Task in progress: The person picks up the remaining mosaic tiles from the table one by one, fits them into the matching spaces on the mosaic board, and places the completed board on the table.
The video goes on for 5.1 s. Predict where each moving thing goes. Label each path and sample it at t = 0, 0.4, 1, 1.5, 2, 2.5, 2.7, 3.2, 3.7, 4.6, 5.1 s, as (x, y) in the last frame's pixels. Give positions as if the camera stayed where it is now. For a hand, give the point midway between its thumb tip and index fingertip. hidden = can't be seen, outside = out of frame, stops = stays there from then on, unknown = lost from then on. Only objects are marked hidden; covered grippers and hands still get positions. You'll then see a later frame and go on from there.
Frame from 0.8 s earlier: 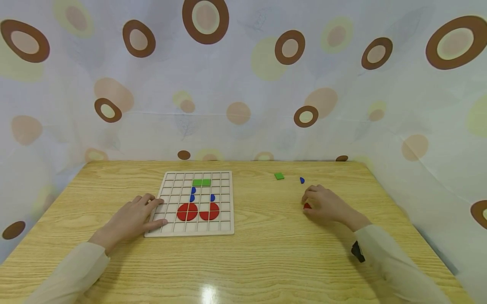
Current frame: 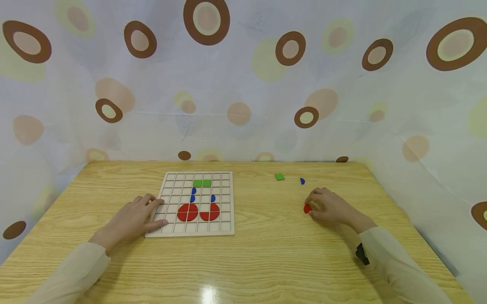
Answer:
red quarter-circle tile: (307, 209) (307, 208) (305, 207) (300, 203) (286, 202) (269, 201) (261, 202) (244, 204) (227, 204) (206, 206) (205, 205)
right hand: (310, 207) (310, 207) (309, 207) (305, 203) (290, 201) (274, 201) (267, 201) (250, 203) (234, 203) (215, 204) (215, 204)

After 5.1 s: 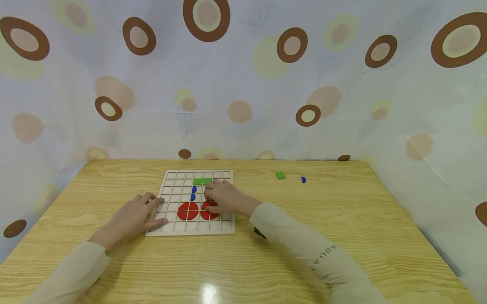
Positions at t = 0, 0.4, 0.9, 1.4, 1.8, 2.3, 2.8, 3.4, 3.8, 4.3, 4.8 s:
right hand: (215, 203) (215, 204) (214, 203) (214, 203) (213, 204) (214, 203) (218, 200) (234, 195) (246, 193) (265, 187) (284, 183)

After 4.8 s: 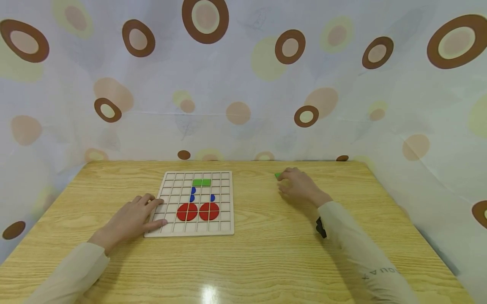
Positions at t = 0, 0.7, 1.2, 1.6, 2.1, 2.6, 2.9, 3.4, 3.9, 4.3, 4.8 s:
blue semicircle tile: (302, 180) (302, 180) (303, 180) (303, 180) (303, 180) (303, 180) (303, 180) (302, 179) (291, 178) (281, 181) (268, 185)
right hand: (283, 184) (301, 179) (306, 179) (305, 179) (304, 179) (305, 180) (305, 181) (304, 179) (292, 179) (284, 182) (271, 186)

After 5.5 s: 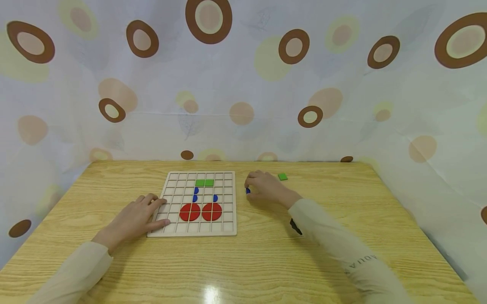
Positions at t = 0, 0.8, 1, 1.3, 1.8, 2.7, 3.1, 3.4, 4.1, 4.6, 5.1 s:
blue semicircle tile: (248, 191) (224, 188) (222, 187) (220, 187) (218, 187) stops
right hand: (252, 191) (229, 189) (226, 188) stops

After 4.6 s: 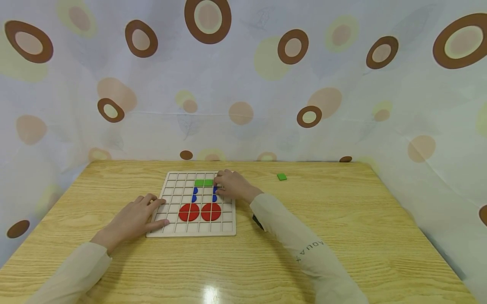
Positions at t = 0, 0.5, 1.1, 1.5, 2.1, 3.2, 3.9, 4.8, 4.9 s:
right hand: (222, 188) (224, 186) (236, 185) (249, 185) (271, 182) (286, 177) stops

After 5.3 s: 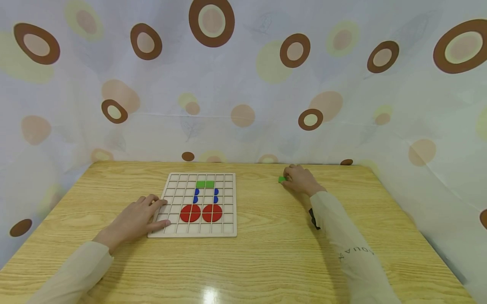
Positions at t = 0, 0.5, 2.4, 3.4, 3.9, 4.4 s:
green square tile: (282, 179) (281, 178) (240, 185) (224, 184) (221, 183) (219, 183)
right hand: (287, 180) (286, 179) (247, 186) (231, 184) (228, 183) (227, 182)

